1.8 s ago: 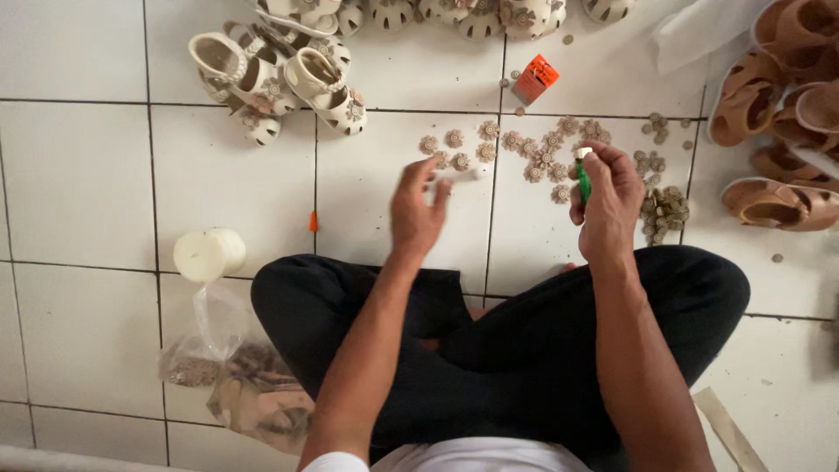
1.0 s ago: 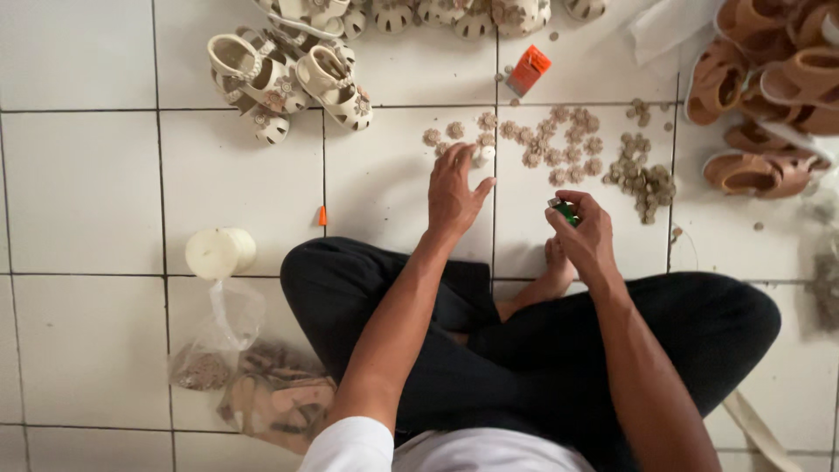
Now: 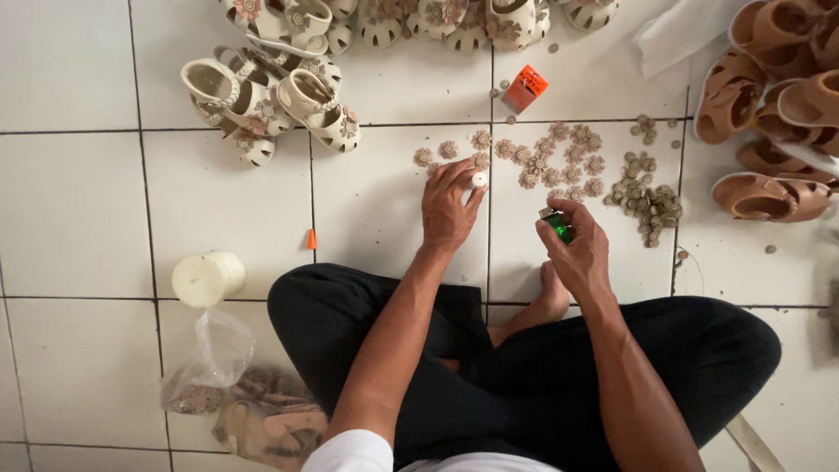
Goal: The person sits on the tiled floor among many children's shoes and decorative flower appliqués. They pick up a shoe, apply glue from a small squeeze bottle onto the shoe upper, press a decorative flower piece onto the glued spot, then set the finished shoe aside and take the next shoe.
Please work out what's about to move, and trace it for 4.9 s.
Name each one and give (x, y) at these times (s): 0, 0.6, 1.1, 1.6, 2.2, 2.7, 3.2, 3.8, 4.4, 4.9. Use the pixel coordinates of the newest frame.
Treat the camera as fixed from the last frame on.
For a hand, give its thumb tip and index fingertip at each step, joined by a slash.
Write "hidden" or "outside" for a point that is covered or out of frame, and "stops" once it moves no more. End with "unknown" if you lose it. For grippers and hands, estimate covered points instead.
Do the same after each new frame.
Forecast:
green lighter: (556, 224) (558, 222) (547, 218) (608, 232) hidden hidden hidden hidden hidden hidden
cream children's sandal: (319, 109) (319, 109) (319, 109) (319, 109) (319, 109) (319, 109) (319, 111) (329, 163) stops
orange glue box: (524, 89) (524, 89) (524, 89) (524, 89) (524, 89) (524, 89) (524, 89) (524, 89) (508, 217) (496, 305)
left hand: (485, 189)/(477, 173) (486, 200)/(457, 157) (486, 189)/(475, 168) (474, 194)/(449, 164) (472, 310)/(445, 313) (402, 191)/(394, 183) (329, 111)/(332, 107) (319, 191)/(300, 178) (474, 264)/(444, 209) (509, 324)/(500, 300)
right hand: (541, 224)/(552, 203) (541, 221)/(553, 199) (540, 215)/(540, 204) (606, 222)/(611, 191) (715, 283)/(722, 284) (749, 286)/(758, 284) (750, 278)/(767, 274) (609, 158)/(640, 127) (536, 220)/(545, 173) (526, 296)/(523, 285)

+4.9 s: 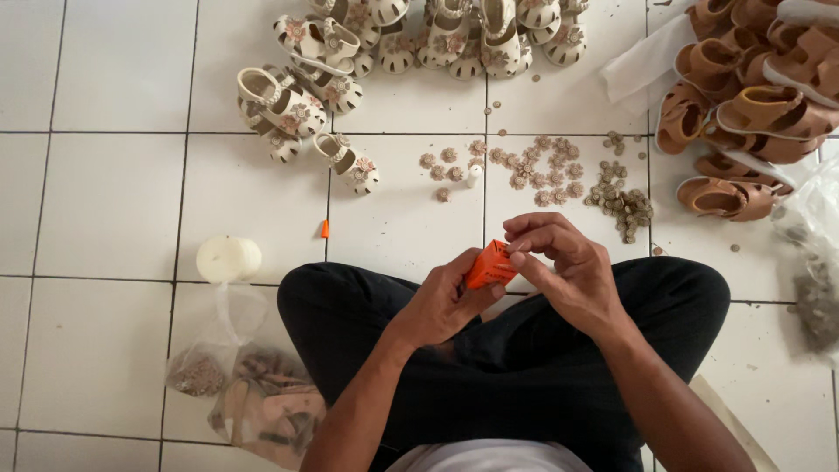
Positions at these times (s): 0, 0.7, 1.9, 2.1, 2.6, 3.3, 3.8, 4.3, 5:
cream children's sandal: (347, 163) (347, 163) (347, 163) (347, 163) (347, 163) (347, 164) (349, 162) (426, 223) (436, 212)
orange glue box: (489, 267) (491, 273) (439, 135) (433, 112) (423, 121) stops
white glue squeeze bottle: hidden (518, 251) (601, 231) (597, 230) (600, 225) (598, 219) (635, 244) (569, 292) (569, 288)
left hand: (501, 292)/(493, 277) (502, 298)/(500, 281) (436, 148)/(428, 132) (425, 127)/(407, 106) (339, 172)/(330, 170) (335, 165)/(332, 174) (335, 160)/(345, 149) (407, 232)/(438, 210) (445, 243)/(440, 207)
right hand: (514, 258)/(513, 251) (516, 258)/(519, 257) (601, 234)/(598, 215) (599, 236)/(598, 220) (603, 230)/(599, 219) (603, 227)/(596, 220) (644, 260)/(638, 243) (580, 297)/(568, 285) (569, 289)/(579, 282)

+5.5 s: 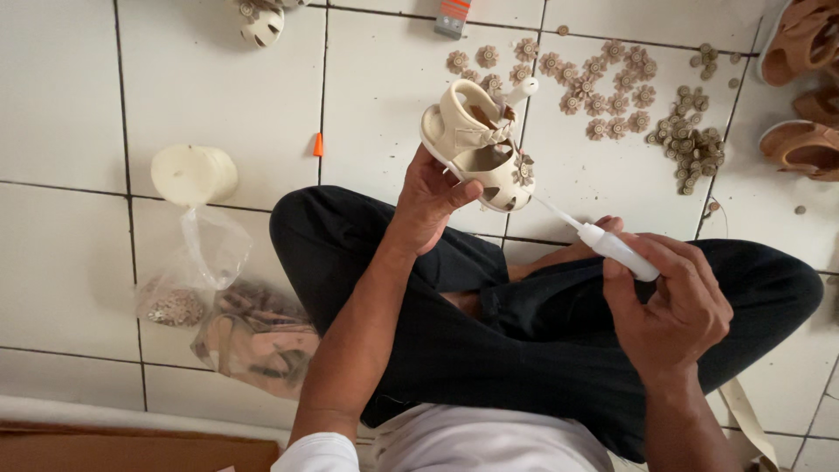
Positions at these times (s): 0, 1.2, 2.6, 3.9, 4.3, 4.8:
right hand: (612, 250)/(633, 241) (609, 244)/(633, 237) (611, 250)/(635, 238) (624, 243)/(649, 233) (617, 237)/(629, 232) (618, 242)/(639, 229)

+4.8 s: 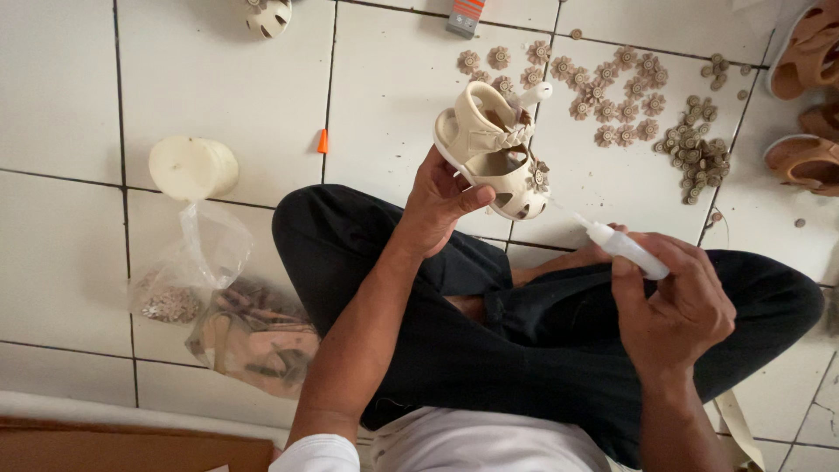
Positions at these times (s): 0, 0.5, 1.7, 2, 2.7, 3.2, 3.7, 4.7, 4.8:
cream children's sandal: (492, 152) (479, 152) (449, 162) (449, 162) (453, 159) (458, 164) stops
white glue squeeze bottle: (625, 249) (661, 243) (709, 49) stops
pile of beige flower appliqués: (615, 96) (615, 96) (615, 96) (615, 96) (583, 86) (575, 101) stops
left hand: (491, 192)/(479, 131) (476, 191)/(463, 133) (445, 194)/(439, 147) (446, 193)/(442, 145) (449, 191)/(442, 137) (455, 195)/(442, 143) (456, 194)/(448, 142) (463, 199)/(450, 150) (463, 195)/(452, 145)
right hand: (624, 251)/(646, 239) (641, 255)/(650, 233) (663, 73)/(681, 79) (671, 94)/(684, 82) (567, 111)/(610, 84) (543, 73)/(586, 36) (567, 83)/(614, 46) (536, 36)/outside (550, 29)/outside

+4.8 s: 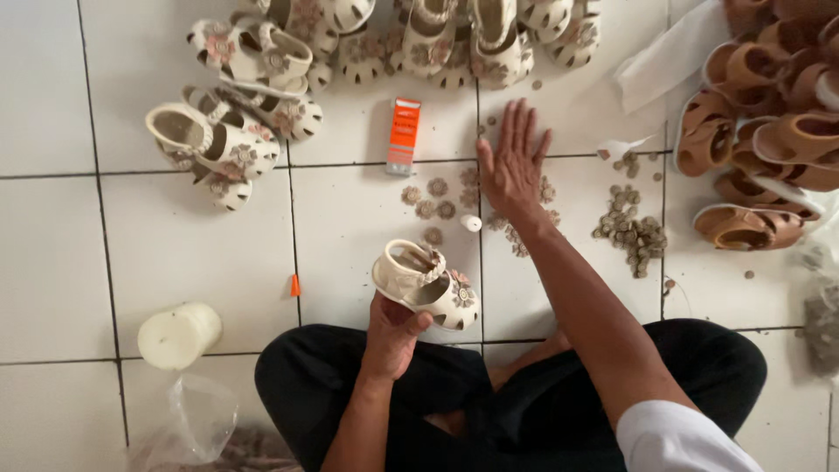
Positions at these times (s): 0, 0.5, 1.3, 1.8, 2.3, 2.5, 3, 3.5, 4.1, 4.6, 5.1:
cream children's sandal: (426, 285) (422, 280) (425, 279) (422, 276) (434, 269) (435, 272) (435, 277) stops
beige flower appliqué: hidden hidden hidden (547, 225) (557, 232) (557, 249) (491, 313) (489, 312) (472, 314) stops
left hand: (429, 315)/(414, 262) (429, 317)/(415, 263) (428, 311)/(411, 256) (426, 309)/(409, 252) (436, 304)/(419, 252) (439, 307)/(420, 250) (442, 313)/(422, 256) stops
right hand: (482, 141)/(514, 102) (515, 165)/(538, 128) (552, 167)/(555, 147) (547, 228)/(557, 223) (559, 233)/(563, 226) (563, 254)/(566, 240) (504, 321)/(498, 315) (503, 316)/(499, 299) (484, 326)/(489, 317) (480, 315)/(488, 311) (481, 313)/(486, 310)

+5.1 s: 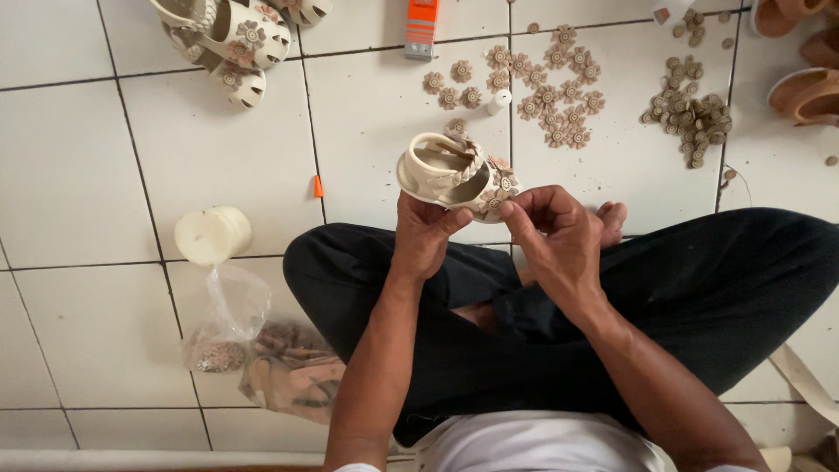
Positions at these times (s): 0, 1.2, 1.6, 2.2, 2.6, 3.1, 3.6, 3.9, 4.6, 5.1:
cream children's sandal: (459, 178) (489, 188) (505, 199) (511, 203) (489, 189) (502, 199) (506, 209) (508, 214) (380, 211) (138, 166)
beige flower appliqué: (494, 206) (477, 230) (475, 227) (472, 223) (470, 221) (494, 250) (497, 254) (508, 253) hidden hidden
left hand: (471, 214)/(448, 160) (453, 180)/(480, 158) (475, 188)/(500, 165) (483, 190)/(506, 166) (449, 174)/(508, 174) (455, 190)/(499, 177) (460, 197)/(505, 190) (475, 206)/(504, 180) (341, 230)/(363, 206) (127, 211)/(143, 197)
right hand: (508, 206)/(514, 205) (497, 218)/(507, 189) (484, 244)/(499, 245) (491, 241)/(501, 244) (528, 239)/(524, 214) (517, 264)/(511, 243) (522, 279)/(537, 268) (536, 263)/(538, 223) (550, 218)/(547, 171) (550, 194)/(555, 174)

